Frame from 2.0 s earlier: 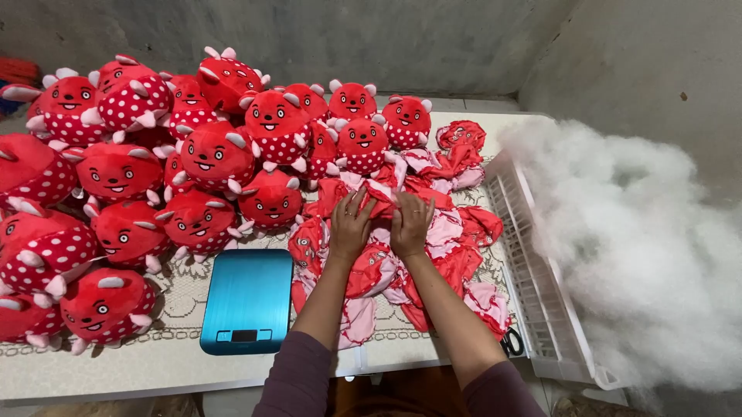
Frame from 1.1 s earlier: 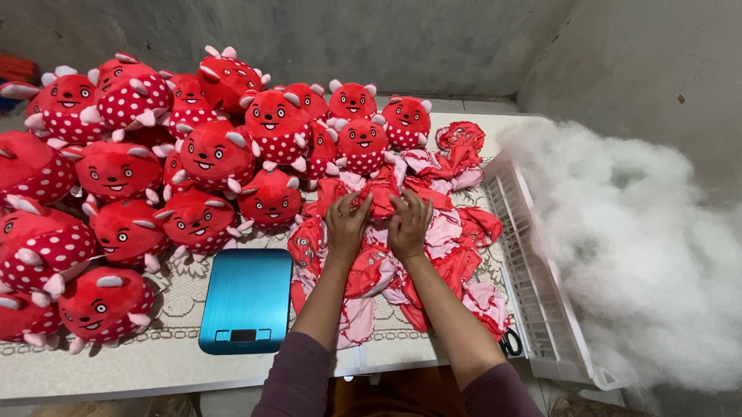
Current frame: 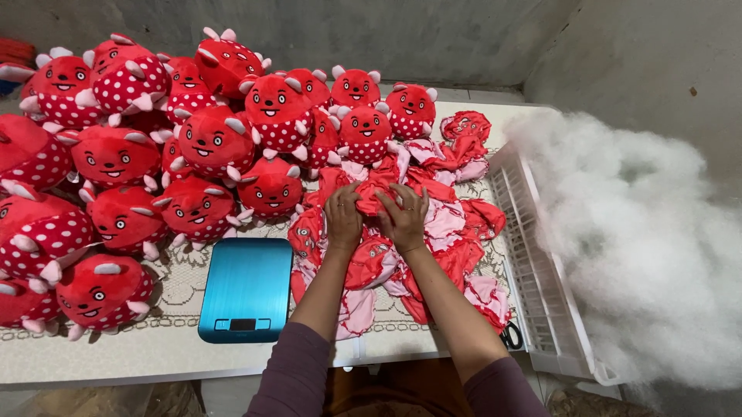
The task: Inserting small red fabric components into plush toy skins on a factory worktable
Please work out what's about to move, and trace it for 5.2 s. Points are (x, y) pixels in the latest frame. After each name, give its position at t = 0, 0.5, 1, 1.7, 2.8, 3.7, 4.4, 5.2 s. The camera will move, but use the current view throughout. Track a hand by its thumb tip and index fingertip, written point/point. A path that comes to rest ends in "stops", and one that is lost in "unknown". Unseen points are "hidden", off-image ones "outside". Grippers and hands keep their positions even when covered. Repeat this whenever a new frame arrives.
red and pink plush toy skin with polka dots: (372, 197) (379, 196) (374, 199) (372, 197) (378, 197) (382, 205) (388, 204) (381, 198)
left hand: (353, 203)/(359, 199) (359, 201)/(370, 189) (360, 201)/(362, 204) (357, 199)/(367, 188) (374, 202)/(372, 200) (382, 202)/(378, 198) (384, 203)/(384, 200) (378, 205)/(373, 201)
right hand: (378, 209)/(376, 191) (392, 199)/(394, 194) (381, 205)/(380, 192) (378, 208)/(378, 201) (383, 201)/(391, 193) (386, 200)/(391, 197) (389, 201)/(391, 196) (386, 205)/(383, 183)

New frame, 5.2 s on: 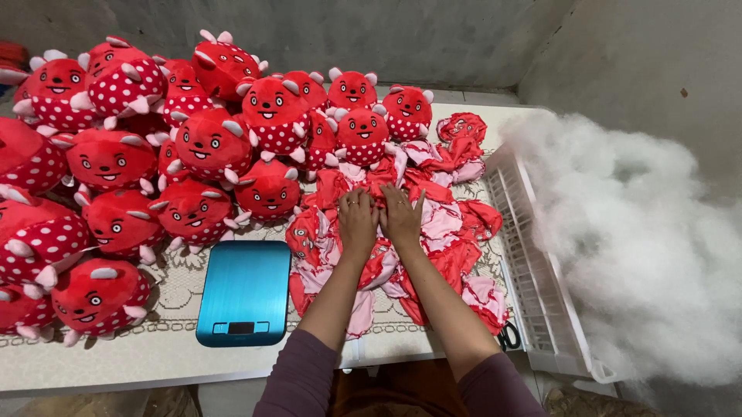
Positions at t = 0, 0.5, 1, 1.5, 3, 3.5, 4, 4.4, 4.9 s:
left hand: (376, 207)/(370, 202) (373, 207)/(374, 189) (374, 211)/(375, 184) (373, 209)/(380, 188) (377, 209)/(388, 209) (380, 199)/(380, 184) (375, 182)/(381, 184) (365, 189)/(369, 168) (376, 192)/(392, 181)
right hand: (383, 207)/(380, 184) (380, 203)/(380, 183) (383, 207)/(377, 178) (379, 205)/(370, 181) (378, 211)/(365, 188) (384, 195)/(383, 183) (383, 192)/(381, 186) (378, 196)/(384, 192) (401, 187)/(400, 187)

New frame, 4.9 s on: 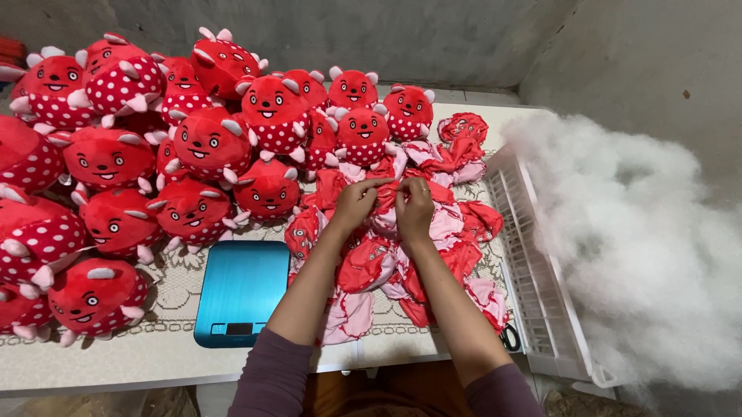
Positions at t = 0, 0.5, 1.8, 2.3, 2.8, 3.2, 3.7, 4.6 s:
left hand: (375, 195)/(392, 183) (386, 202)/(389, 193) (385, 198)/(382, 195) (379, 198)/(374, 195) (373, 197)/(380, 175) (381, 203)/(387, 185) (397, 214)/(397, 194) (378, 196)/(369, 187)
right hand: (401, 189)/(399, 190) (404, 194)/(399, 186) (395, 193)/(393, 187) (379, 198)/(382, 192) (380, 201)/(387, 193) (392, 197)/(398, 190) (407, 200)/(404, 185) (376, 211)/(386, 194)

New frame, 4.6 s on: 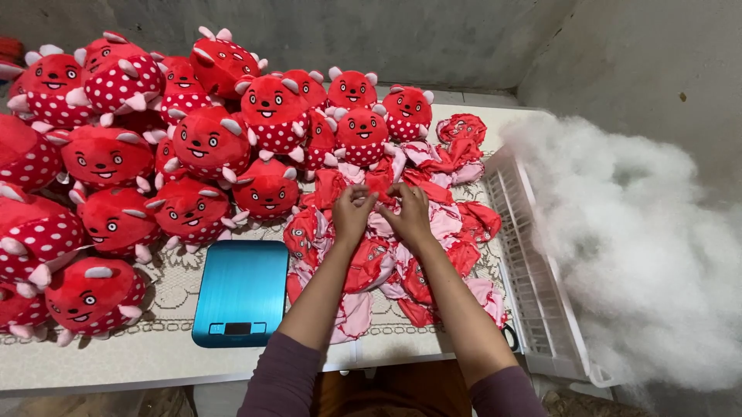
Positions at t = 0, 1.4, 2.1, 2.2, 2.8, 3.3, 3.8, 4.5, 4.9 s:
left hand: (378, 195)/(369, 187) (371, 190)/(370, 194) (371, 180)/(368, 180) (369, 178)/(369, 177) (359, 179)/(360, 180) (379, 185)/(374, 191) (370, 179)/(371, 183) (376, 172)/(376, 176) (369, 175)/(374, 185)
right hand: (376, 211)/(387, 194) (391, 195)/(394, 189) (396, 195)/(386, 188) (387, 199)/(381, 190) (372, 201)/(379, 199) (392, 191)/(390, 187) (382, 194)/(388, 188) (391, 193)/(383, 184) (384, 205)/(383, 188)

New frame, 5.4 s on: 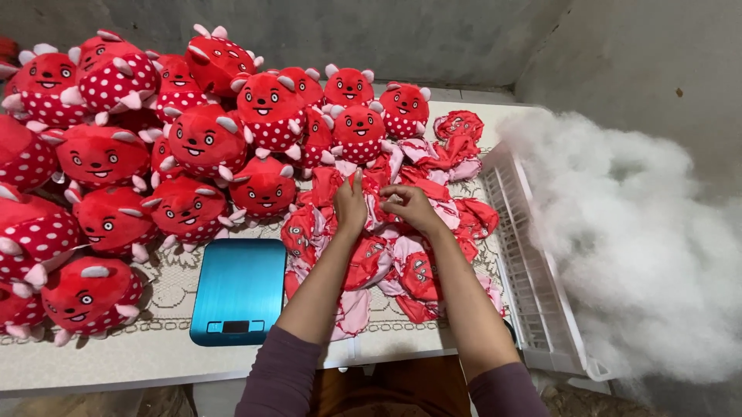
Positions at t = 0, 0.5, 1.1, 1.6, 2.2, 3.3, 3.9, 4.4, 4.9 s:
red and pink plush toy skin with polka dots: (370, 200) (369, 198) (375, 192) (380, 191) (368, 190) (374, 190) (381, 189) (379, 197) (370, 194)
left hand: (357, 177)/(364, 184) (361, 177)/(366, 184) (366, 195)/(366, 178) (366, 195)/(363, 196) (352, 183)/(355, 175) (361, 186)/(362, 175) (378, 201)/(372, 192) (376, 197)/(378, 189) (357, 182)/(355, 182)
right hand: (381, 208)/(378, 195) (370, 210)/(381, 204) (387, 190)/(386, 184) (395, 185)/(398, 194) (372, 211)/(374, 188) (365, 209)/(385, 174) (391, 189)/(395, 183) (393, 196)/(389, 186) (384, 198)/(385, 191)

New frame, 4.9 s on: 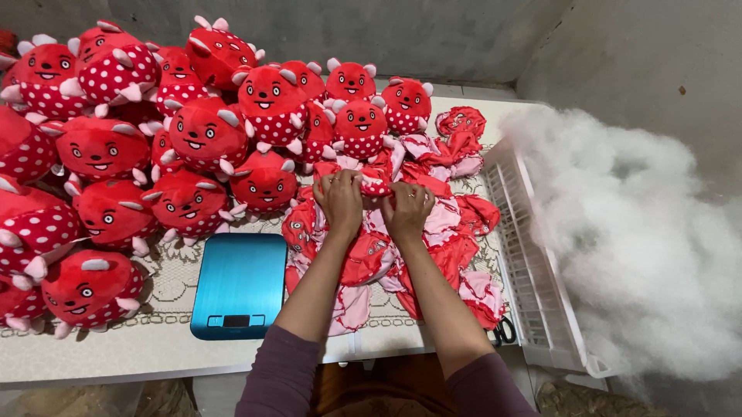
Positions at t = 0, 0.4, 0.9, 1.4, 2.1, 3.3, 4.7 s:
red and pink plush toy skin with polka dots: (373, 189) (369, 191) (388, 196) (377, 188) (376, 191) (370, 190) (390, 199)
left hand: (360, 177)/(358, 177) (356, 173)/(356, 173) (372, 196)/(382, 188) (365, 199)/(365, 182) (372, 202)/(362, 197) (361, 199)/(353, 200) (386, 207)/(384, 207)
right hand: (388, 193)/(388, 186) (366, 212)/(377, 199) (395, 193)/(402, 197) (377, 203)/(388, 192) (382, 203)/(391, 194) (371, 208)/(379, 190) (398, 199)/(390, 198)

